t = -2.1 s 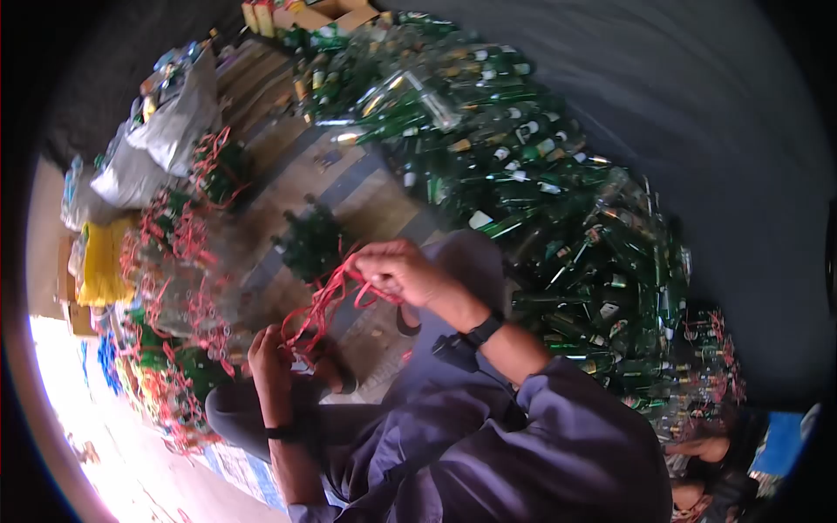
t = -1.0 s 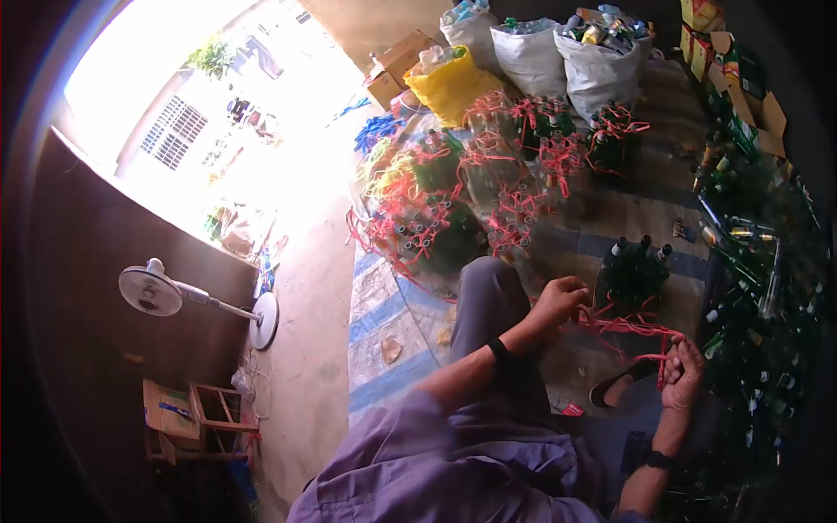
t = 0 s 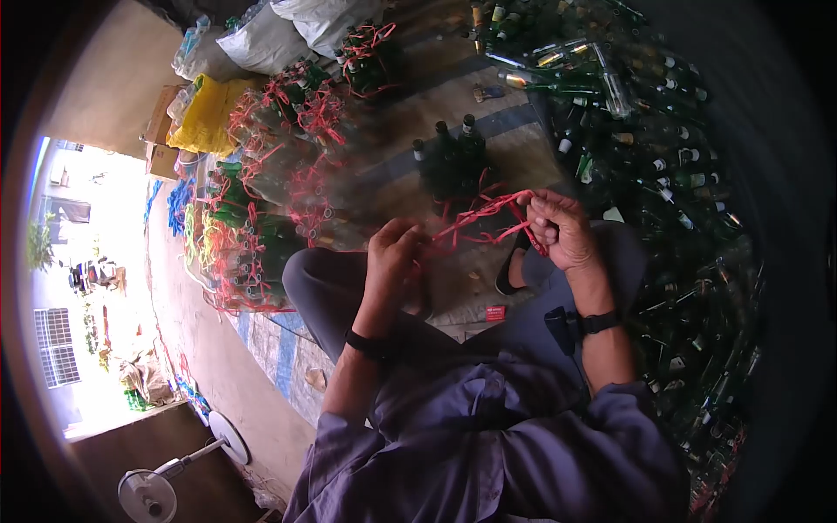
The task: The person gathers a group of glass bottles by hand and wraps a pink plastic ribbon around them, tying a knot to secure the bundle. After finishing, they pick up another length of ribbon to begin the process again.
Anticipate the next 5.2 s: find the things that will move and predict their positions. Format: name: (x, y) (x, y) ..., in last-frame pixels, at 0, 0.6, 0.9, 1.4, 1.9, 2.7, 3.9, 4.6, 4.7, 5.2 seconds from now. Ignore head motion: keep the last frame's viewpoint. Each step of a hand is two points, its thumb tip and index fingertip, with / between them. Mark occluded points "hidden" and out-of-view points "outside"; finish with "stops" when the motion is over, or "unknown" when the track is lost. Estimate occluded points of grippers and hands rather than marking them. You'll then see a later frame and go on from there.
long pink plastic ribbon: (490, 209) (501, 218) (489, 221) (472, 229) (467, 201) (471, 210) (488, 221) (476, 228) (475, 226) (463, 220)
pink plastic ribbon strand: hidden hidden hidden hidden hidden hidden hidden (260, 329) (268, 339) (298, 379)
left hand: (419, 225)/(425, 227) (480, 218)/(483, 202) (471, 221)/(472, 214) (401, 214)/(406, 210) (319, 216)/(324, 214) (320, 230)/(322, 224) (240, 247)/(244, 240) (211, 351)/(211, 349) (215, 367)/(216, 364) (262, 412)/(265, 409)
right hand: (539, 196)/(523, 196) (524, 204)/(513, 214) (502, 213)/(499, 224) (508, 214)/(507, 224) (530, 196)/(526, 207) (536, 189)/(528, 197) (559, 178)/(550, 181) stops

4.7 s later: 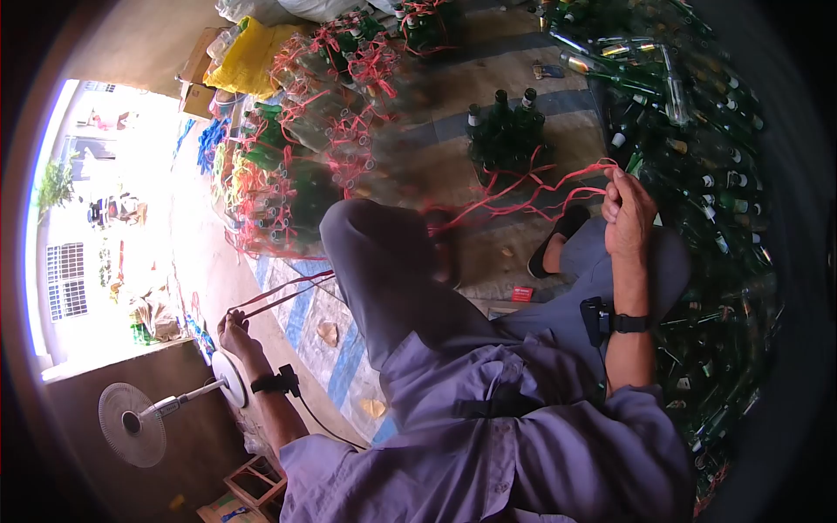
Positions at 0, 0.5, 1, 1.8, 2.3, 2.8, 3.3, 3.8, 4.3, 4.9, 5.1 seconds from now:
long pink plastic ribbon: (530, 203) (518, 194) (515, 190) (573, 188) (554, 184) (507, 156) (466, 186) (512, 186) (514, 182) (500, 198) (501, 198)
pink plastic ribbon strand: (288, 288) (311, 331) (328, 331) hidden hidden hidden hidden hidden hidden (430, 242) (416, 230)
left hand: (227, 311)/(228, 308) (269, 360)/(272, 358) (250, 284)/(251, 279) (462, 201)/(461, 193) (396, 190)/(397, 188) (333, 145)/(341, 146) (437, 177)/(449, 160) (420, 185)/(428, 170) (445, 239)/(450, 234) (422, 207)/(425, 202) (384, 188)/(389, 184)
right hand: (619, 169)/(609, 167) (622, 167)/(612, 166) (632, 170)/(620, 174) (712, 176)/(697, 176) (752, 188)/(744, 180) (722, 176)/(711, 170) (482, 219)/(477, 199) (490, 198)/(487, 199) (515, 180)/(508, 182) (485, 204)/(484, 208) (483, 217)/(484, 218)

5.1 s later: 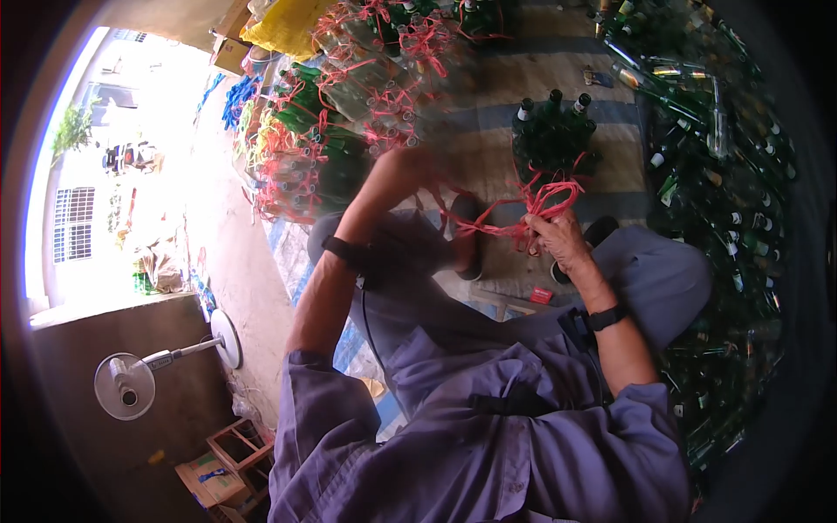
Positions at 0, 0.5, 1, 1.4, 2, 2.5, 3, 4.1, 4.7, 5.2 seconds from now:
long pink plastic ribbon: (549, 200) (549, 200) (561, 197) (570, 197) (559, 218) (582, 344) (647, 367) (722, 255) (668, 245) (690, 252)
pink plastic ribbon strand: (458, 218) (360, 187) (308, 216) (292, 247) (337, 299) stops
left hand: (433, 169)/(438, 165) (241, 169)/(248, 161) (166, 254)/(168, 249) (163, 317)/(169, 316) (277, 281)/(279, 277) (535, 278)/(556, 263) (555, 291)/(563, 273) (504, 116)/(518, 129) (487, 105)/(500, 117) (502, 98)/(510, 110)
right hand: (528, 216)/(529, 217) (533, 204)/(531, 211) (549, 193)/(545, 198) (565, 188)/(561, 190) (562, 221)/(556, 223) (571, 363)/(569, 351) (709, 428)/(688, 412) (766, 326)/(774, 303) (782, 351)/(783, 345) (765, 402)/(766, 400)

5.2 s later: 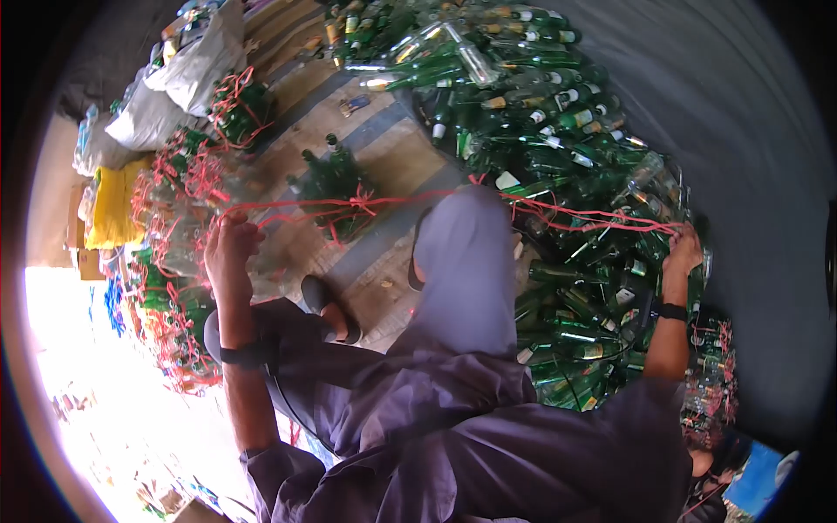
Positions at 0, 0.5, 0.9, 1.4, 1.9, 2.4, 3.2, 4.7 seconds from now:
long pink plastic ribbon: (451, 194) (469, 196) (404, 182) (416, 168) (410, 190) (459, 177) (355, 188) (366, 307)
left hand: (225, 214)/(243, 213) (242, 187)/(258, 188) (280, 178)/(298, 183) (292, 157)/(313, 167) (279, 142)/(302, 151) (257, 156)/(279, 166) (287, 174)/(310, 171) (367, 245)/(367, 246)
right hand: (685, 221)/(685, 219) (660, 264)/(655, 265) (549, 261)/(549, 254) (432, 209)/(428, 190) (440, 215)/(436, 214) (615, 197)/(613, 191) (411, 165)/(382, 135) (357, 393)/(362, 385)

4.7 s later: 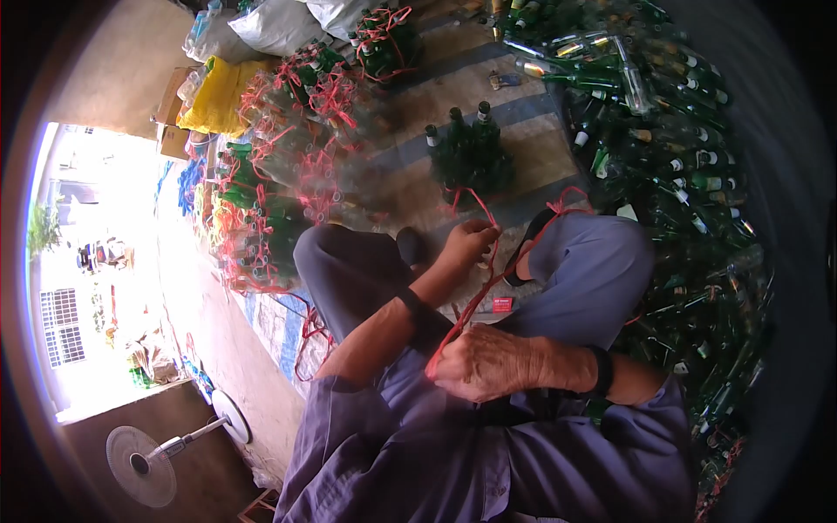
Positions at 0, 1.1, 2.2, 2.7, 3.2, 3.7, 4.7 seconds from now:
long pink plastic ribbon: (481, 290) (454, 224) (459, 247) (480, 206) (463, 203) (461, 204) (419, 201)
left hand: (497, 228)/(493, 227) (452, 236)/(459, 233) (452, 194)/(462, 173) (453, 189)/(458, 178) (453, 187)/(459, 176) (452, 192)/(454, 165) (352, 196)/(351, 202)
right hand: (447, 375)/(458, 370) (463, 217)/(466, 214) (453, 196)/(457, 202) (444, 198)/(450, 206) (461, 196)/(466, 205) (454, 197)/(456, 208) (479, 179)/(475, 180)

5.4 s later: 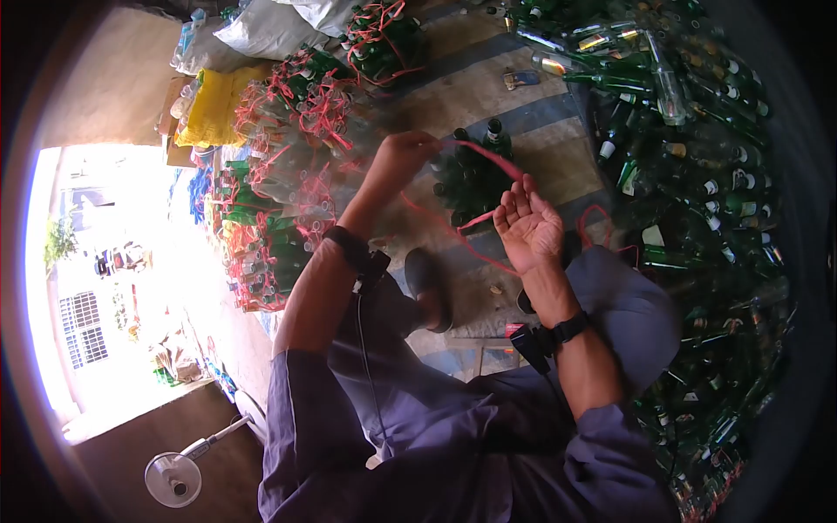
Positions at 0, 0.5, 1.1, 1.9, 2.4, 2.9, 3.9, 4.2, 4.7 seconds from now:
long pink plastic ribbon: (490, 157) (530, 141) (509, 142) (464, 234) (463, 233) (488, 222) (500, 209) stops
left hand: (437, 143)/(436, 146) (495, 112)/(491, 113) (437, 147)/(439, 149) (464, 292)/(465, 282) (454, 252)/(447, 240) (466, 215)/(445, 191) (469, 209)/(441, 196) (468, 209)/(449, 210) (460, 200)/(468, 197)
right hand: (535, 189)/(527, 175) (529, 181)/(519, 165) (503, 186)/(490, 176) (464, 234)/(462, 240) (470, 236)/(466, 248) (466, 240)/(466, 244) (476, 250)/(480, 250) (477, 249)/(477, 249) (476, 242)/(481, 254)

